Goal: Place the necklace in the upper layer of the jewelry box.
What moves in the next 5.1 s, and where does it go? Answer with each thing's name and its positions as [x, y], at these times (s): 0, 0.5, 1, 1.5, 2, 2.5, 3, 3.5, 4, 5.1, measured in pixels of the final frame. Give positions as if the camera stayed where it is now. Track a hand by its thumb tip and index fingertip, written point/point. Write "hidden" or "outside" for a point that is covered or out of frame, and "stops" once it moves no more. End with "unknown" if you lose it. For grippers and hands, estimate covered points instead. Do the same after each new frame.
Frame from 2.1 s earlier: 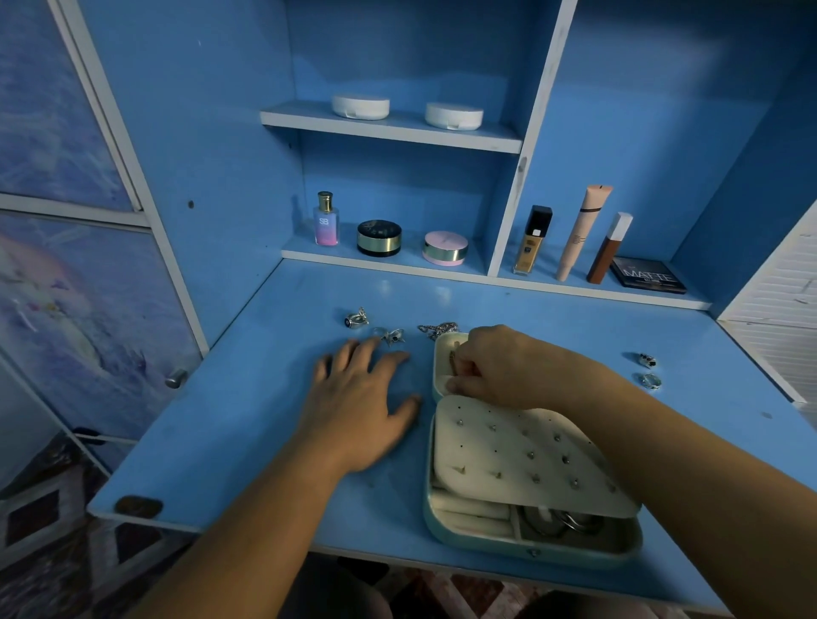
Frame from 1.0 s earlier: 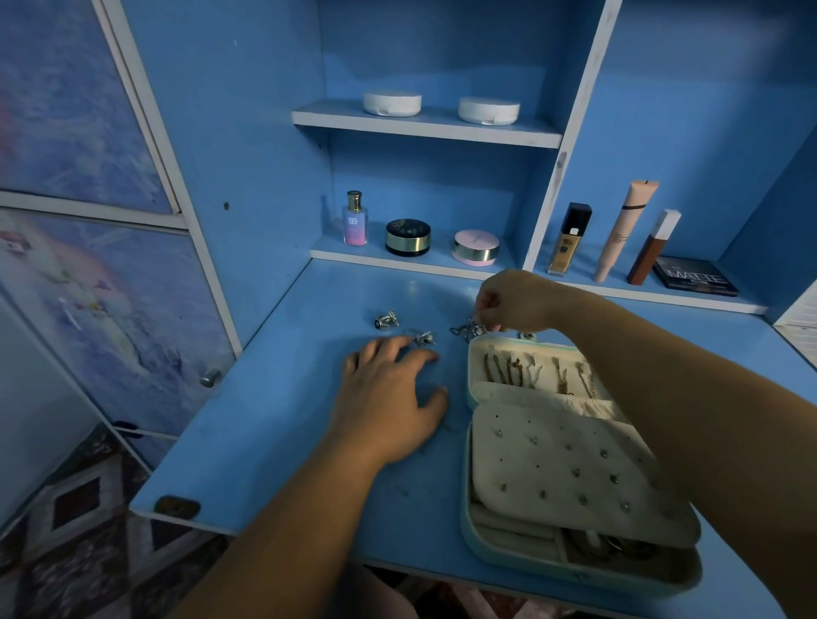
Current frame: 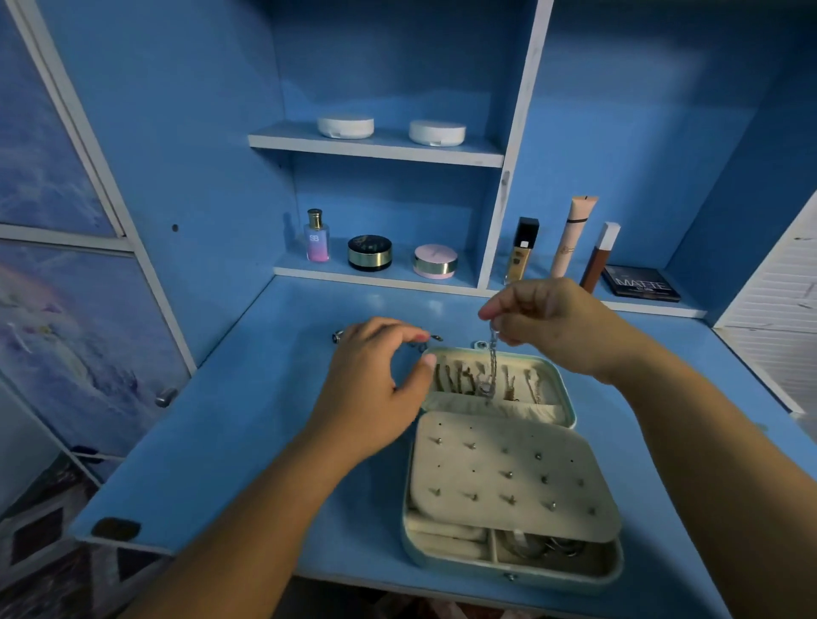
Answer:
silver link chain necklace: [493, 361] [528, 299] [512, 327] [493, 318] [491, 298] [500, 324] [498, 315] [497, 254] [509, 311] [512, 340]
left hand: [430, 351]/[429, 336] [506, 330]/[510, 332] [467, 322]/[478, 308] [486, 308]/[487, 296] [443, 271]/[449, 259] [464, 280]/[471, 258] [405, 286]/[421, 271] [498, 314]/[500, 321] [474, 289]/[484, 292] [511, 349]/[511, 340]
right hand: [495, 320]/[480, 320] [566, 265]/[552, 262] [558, 320]/[545, 319] [521, 343]/[503, 319] [520, 319]/[502, 328] [535, 315]/[520, 320] [599, 269]/[580, 286] [516, 200]/[503, 213] [558, 313]/[552, 323] [511, 318]/[505, 326]

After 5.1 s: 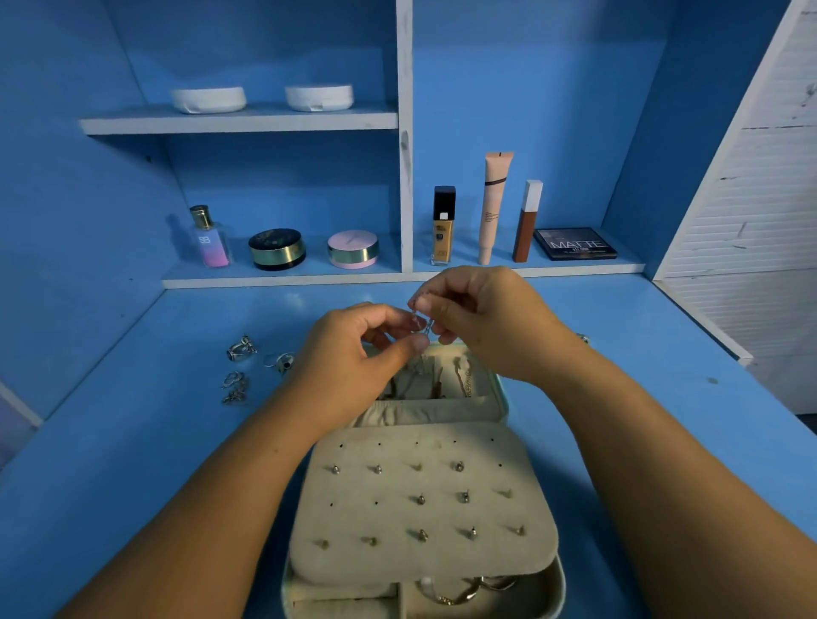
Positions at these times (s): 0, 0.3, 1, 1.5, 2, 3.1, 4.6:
silver link chain necklace: [423, 327] [410, 317] [440, 320] [459, 326] [463, 319] [468, 345] [461, 359]
left hand: [426, 337]/[425, 326] [404, 337]/[396, 317] [453, 348]/[464, 334] [457, 357]/[463, 339] [465, 359]/[470, 353] [463, 393]/[448, 312] [457, 411]/[464, 385]
right hand: [419, 301]/[413, 311] [413, 285]/[407, 282] [432, 289]/[420, 284] [452, 294]/[447, 287] [456, 279]/[451, 276] [459, 313]/[450, 310] [452, 328]/[445, 324]

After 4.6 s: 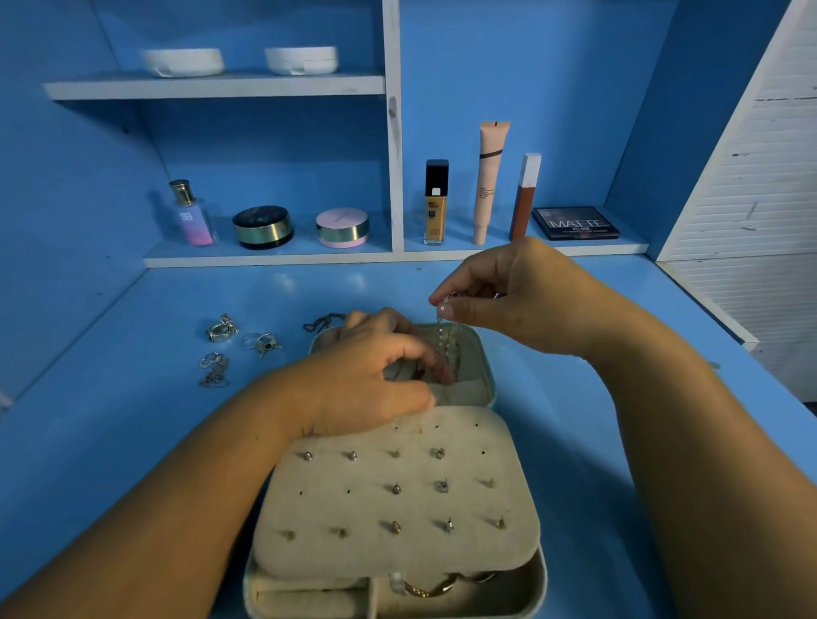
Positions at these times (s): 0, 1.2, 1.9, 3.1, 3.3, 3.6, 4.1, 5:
silver link chain necklace: [446, 340] [446, 345] [453, 354] [450, 360] stops
left hand: [439, 395]/[451, 368] [456, 386]/[454, 377] [460, 398]/[451, 372] [452, 397]/[441, 381] [452, 402]/[445, 355] [450, 395]/[445, 354] [383, 339]/[396, 311] [227, 418]/[199, 342]
right hand: [437, 307]/[429, 302] [446, 317]/[439, 316] [449, 321]/[443, 322] [460, 339]/[455, 345] [461, 337]/[457, 350] [460, 341]/[453, 367] [459, 345]/[443, 367] [398, 361]/[371, 347]

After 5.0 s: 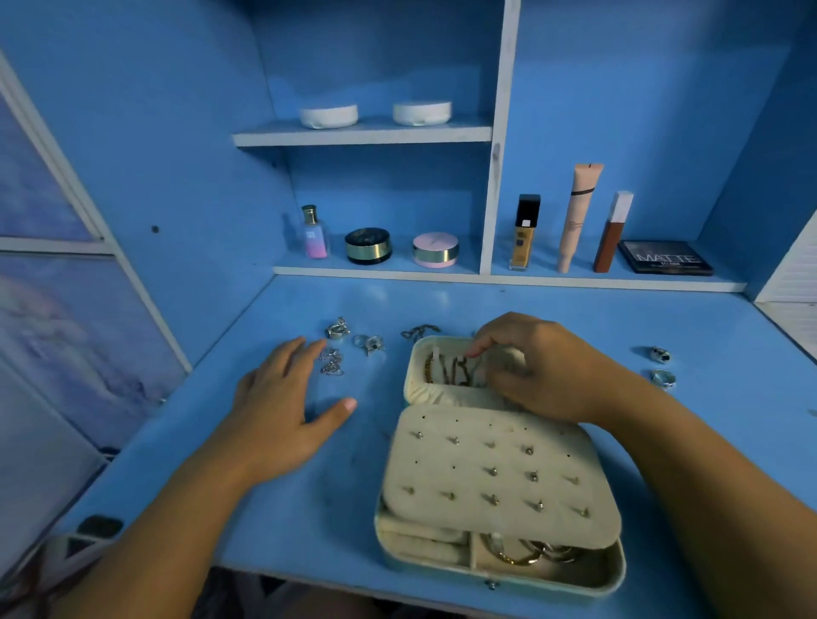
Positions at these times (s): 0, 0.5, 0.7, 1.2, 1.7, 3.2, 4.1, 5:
dark beaded chain necklace: [420, 332] [420, 332] [420, 332] [415, 332] [417, 323] [504, 312] [492, 312] [500, 343]
left hand: [352, 399]/[325, 337] [343, 394]/[325, 345] [345, 391]/[327, 343] [345, 387]/[328, 341] [349, 382]/[328, 341] [482, 304]/[468, 309] [493, 304]/[492, 306] [505, 328]/[527, 335]
right hand: [490, 370]/[467, 356] [419, 326]/[407, 330] [417, 319]/[411, 314] [427, 327]/[425, 323] [433, 311]/[442, 320] [528, 319]/[514, 298] [512, 327]/[497, 316] [503, 302]/[504, 313]

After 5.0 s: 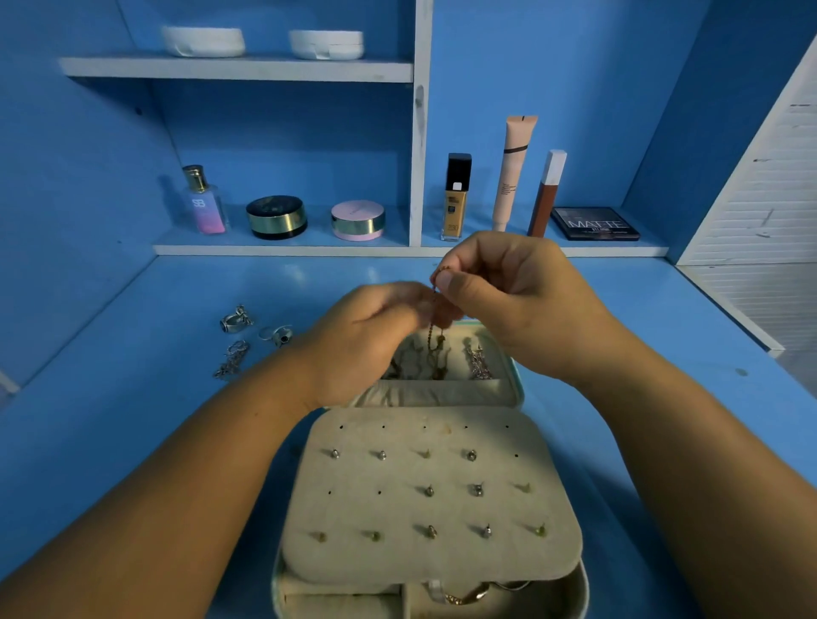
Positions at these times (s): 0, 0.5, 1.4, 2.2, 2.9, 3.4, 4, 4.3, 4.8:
dark beaded chain necklace: [433, 325] [437, 310] [426, 334] [415, 350] [423, 353] [424, 359] [415, 361] stops
thin silver pendant necklace: [232, 359] [232, 359] [232, 359] [232, 359] [232, 359] [232, 359] [232, 359] [233, 355] [245, 314]
left hand: [437, 306]/[465, 313] [443, 365]/[441, 359] [419, 381]/[438, 364] [421, 380]/[407, 370] [419, 384]/[418, 371] [417, 387]/[415, 367] [248, 358]/[239, 326] [227, 358]/[223, 364] [229, 297]/[242, 316]
right hand: [434, 274]/[435, 287] [443, 282]/[452, 295] [422, 304]/[425, 308] [415, 324]/[414, 321] [437, 330]/[423, 327] [435, 343]/[423, 339] [418, 372]/[418, 382] [413, 375]/[400, 364] [417, 344]/[403, 340]

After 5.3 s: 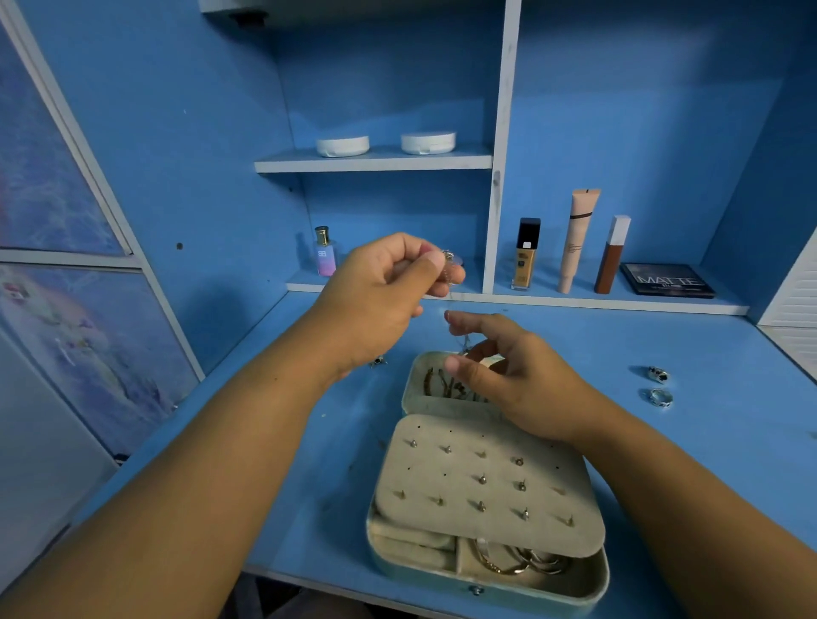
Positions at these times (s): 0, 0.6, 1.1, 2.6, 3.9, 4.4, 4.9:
thin silver pendant necklace: [457, 300] [473, 315] [490, 322] [489, 338] [475, 342] [466, 353] [462, 357]
left hand: [438, 249]/[450, 265] [432, 256]/[433, 246] [436, 316]/[429, 312] [491, 310]/[498, 305] [487, 370]/[488, 359] [468, 388]/[463, 380] [464, 382]/[449, 363]
right hand: [449, 359]/[442, 312] [491, 317]/[476, 324] [511, 300]/[496, 315] [477, 339]/[477, 350] [474, 329]/[474, 328] [465, 331]/[466, 335] [463, 327]/[460, 330]

